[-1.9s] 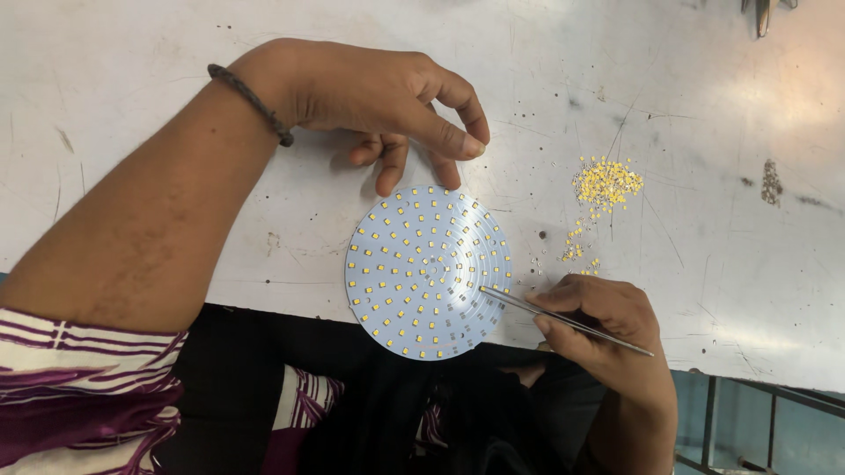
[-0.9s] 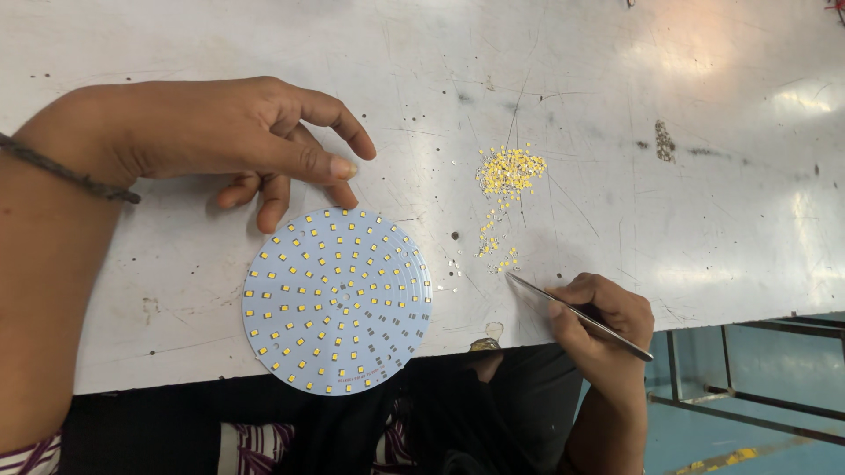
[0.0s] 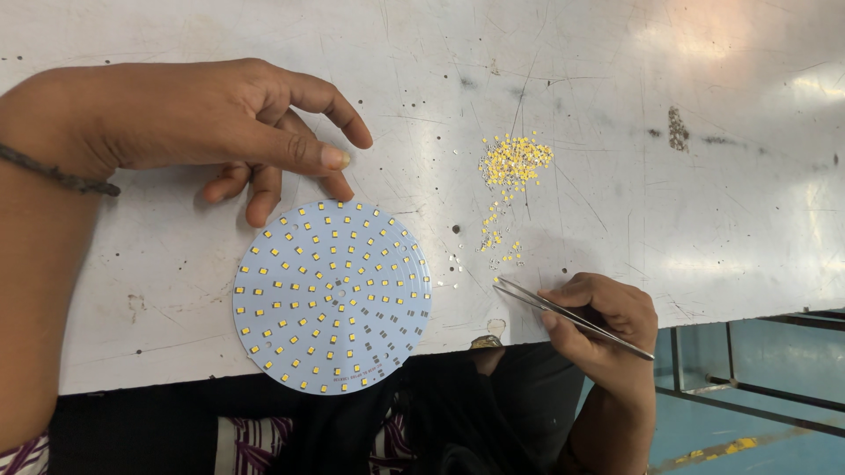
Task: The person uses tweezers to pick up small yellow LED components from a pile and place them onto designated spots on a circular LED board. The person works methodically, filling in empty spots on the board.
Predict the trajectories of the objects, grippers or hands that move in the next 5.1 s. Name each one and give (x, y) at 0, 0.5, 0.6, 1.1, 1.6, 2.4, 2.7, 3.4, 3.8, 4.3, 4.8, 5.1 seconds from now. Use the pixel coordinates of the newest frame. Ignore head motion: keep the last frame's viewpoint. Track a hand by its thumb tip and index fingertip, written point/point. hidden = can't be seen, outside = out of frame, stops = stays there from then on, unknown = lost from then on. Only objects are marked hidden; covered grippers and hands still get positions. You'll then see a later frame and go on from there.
metal tweezers: (574, 318) (530, 334) (521, 327) (518, 329) (568, 317) (556, 337) (556, 336) (555, 335) (515, 355) (504, 361) (558, 311) (559, 313)
left hand: (354, 172)/(356, 143) (332, 169)/(355, 141) (332, 170)/(352, 143) (329, 168)/(353, 139) (347, 164)/(356, 138) (335, 166)/(352, 141) (334, 165)/(352, 139) (330, 165)/(354, 136) (335, 169)/(354, 140) (328, 167)/(351, 137) (344, 166)/(358, 139) (337, 167)/(358, 137)
right hand: (545, 312)/(552, 300) (498, 332)/(507, 320) (490, 332)/(499, 319) (489, 335)/(500, 321) (546, 299)/(552, 293) (526, 330)/(538, 317) (525, 328)/(535, 315) (524, 325)/(529, 312) (480, 350)/(489, 333) (471, 356)/(482, 343) (532, 298)/(537, 288) (531, 299)/(537, 288)

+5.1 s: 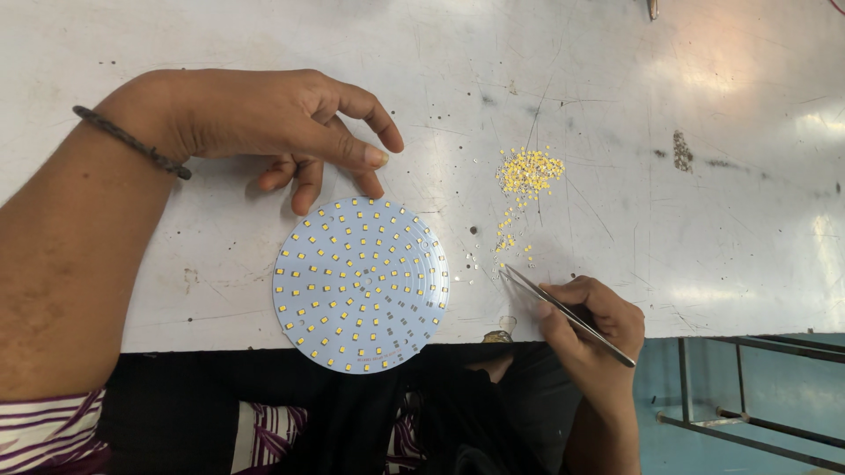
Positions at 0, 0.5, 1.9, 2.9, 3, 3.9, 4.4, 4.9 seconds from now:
metal tweezers: (569, 315) (516, 329) (596, 289) (595, 282) (595, 283) (468, 339) (585, 303) (576, 300)
left hand: (376, 165)/(390, 144) (378, 160)/(388, 141) (400, 164)/(390, 144) (396, 162)/(387, 140) (389, 162)/(392, 140) (373, 155)/(382, 138) (374, 150)/(392, 135) (387, 154)/(390, 139)
right hand: (542, 302)/(548, 292) (490, 329)/(494, 317) (574, 280)/(577, 270) (572, 275)/(575, 261) (574, 277)/(576, 264) (438, 320)/(452, 315) (567, 282)/(567, 274) (561, 281)/(563, 272)

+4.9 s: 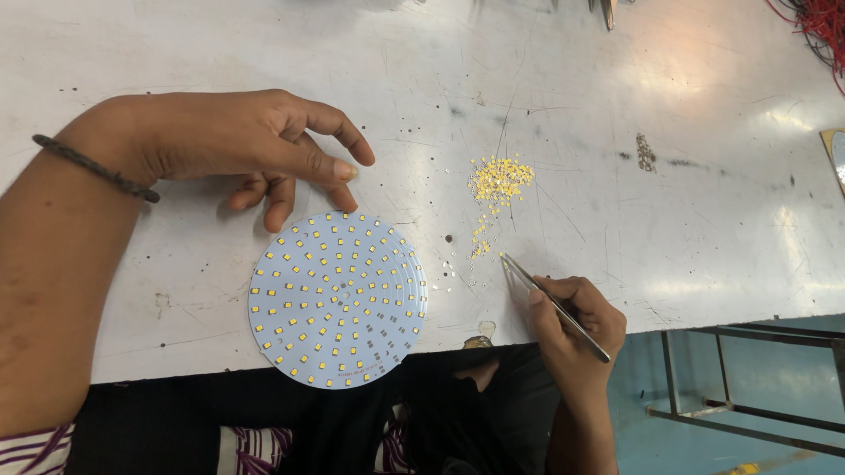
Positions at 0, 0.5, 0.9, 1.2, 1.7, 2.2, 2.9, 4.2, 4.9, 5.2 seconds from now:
metal tweezers: (556, 307) (510, 345) (465, 348) (469, 346) (565, 314) (556, 317) (559, 328) (432, 388) (437, 379) (537, 360)
left hand: (356, 179)/(362, 161) (343, 174)/(361, 152) (346, 179)/(355, 159) (344, 178)/(352, 157) (351, 181)/(358, 161) (355, 181)/(357, 159) (355, 181)/(352, 164) (337, 181)/(345, 156) (335, 178)/(345, 152) (317, 162)/(326, 131)
right hand: (539, 290)/(541, 280) (484, 326)/(490, 327) (435, 336)/(440, 327) (441, 337)/(448, 328) (544, 301)/(550, 294) (533, 304)/(540, 295) (532, 316)/(544, 311) (404, 363)/(423, 359) (410, 359)/(426, 350) (517, 351)/(509, 350)

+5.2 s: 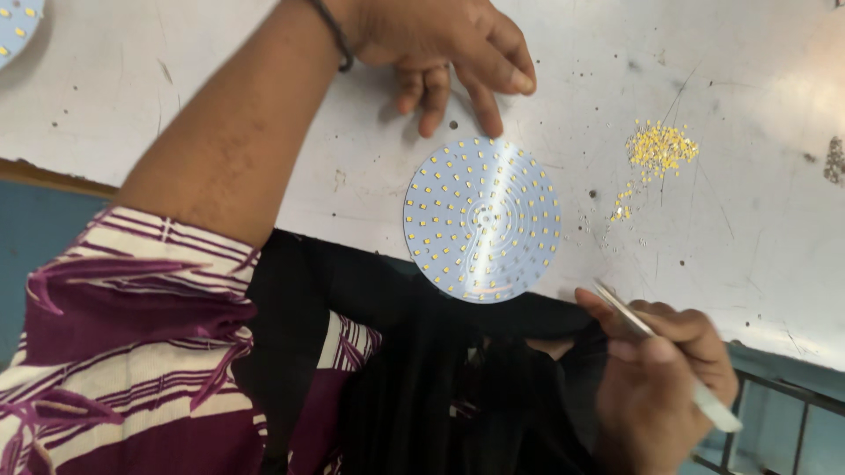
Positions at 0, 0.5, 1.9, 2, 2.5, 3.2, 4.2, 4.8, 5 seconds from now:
metal tweezers: (665, 354) (622, 305) (625, 262) (670, 279) (613, 327) (698, 196) (747, 325) (716, 338) (671, 356)
round LED board: (482, 220) (477, 219) (497, 203) stops
pile of yellow LED chips: (660, 148) (660, 148) (660, 148) (660, 148) (660, 148) (672, 160) (648, 189) stops
right hand: (645, 337)/(631, 336) (640, 312)/(617, 323) (663, 269)/(618, 270) (715, 286)/(666, 285) (619, 332)/(606, 329) (697, 190)/(683, 197) (754, 301)/(735, 298) (712, 323)/(693, 321) (648, 339)/(648, 331)

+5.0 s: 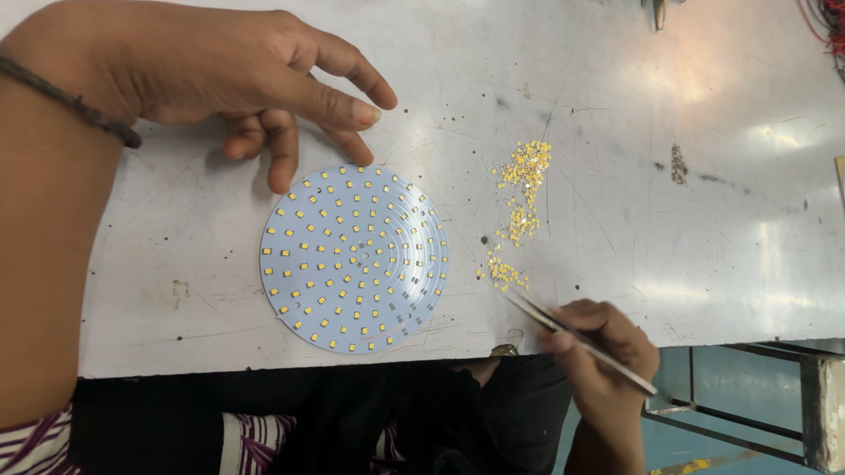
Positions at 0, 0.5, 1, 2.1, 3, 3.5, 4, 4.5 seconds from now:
metal tweezers: (580, 342) (548, 348) (539, 353) (458, 383) (510, 336) (513, 337) (491, 321) (491, 325)
left hand: (372, 126)/(373, 98) (367, 146)/(380, 117) (344, 140)/(366, 121) (332, 141)/(355, 119) (340, 144)/(359, 121) (336, 142)/(357, 117) (330, 140)/(349, 110) (331, 142)/(351, 112)
right hand: (557, 330)/(557, 321) (527, 324)/(536, 321) (507, 326)/(518, 324) (435, 355)/(452, 350) (484, 315)/(498, 306) (487, 318)/(498, 310) (458, 324)/(463, 312) (467, 324)/(471, 310)

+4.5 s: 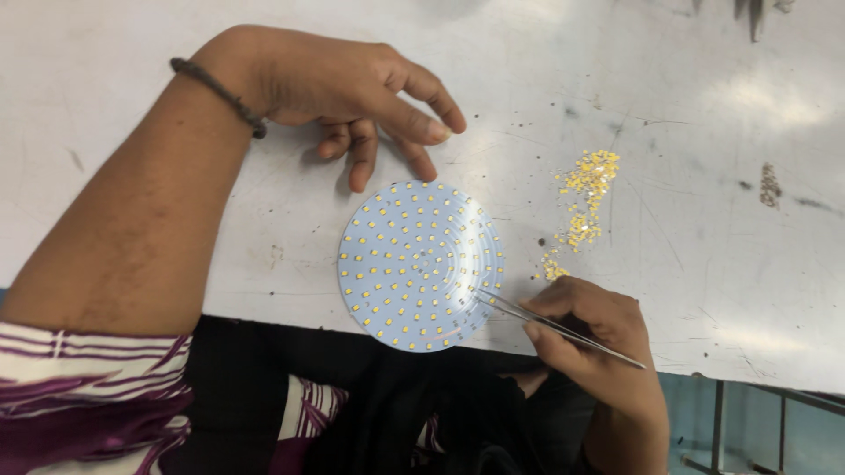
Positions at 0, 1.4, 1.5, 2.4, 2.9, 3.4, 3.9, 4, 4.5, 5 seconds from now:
metal tweezers: (561, 330) (583, 347) (562, 347) (570, 359) (602, 328) (593, 330) (589, 346) (576, 355) (563, 351) (630, 329)
right hand: (536, 326)/(541, 313) (552, 333)/(558, 324) (532, 338)/(539, 325) (539, 329)/(551, 325) (580, 304)/(585, 301) (572, 307)/(574, 303) (554, 323)/(563, 321) (543, 336)/(553, 333) (525, 343)/(539, 333) (598, 308)/(602, 302)

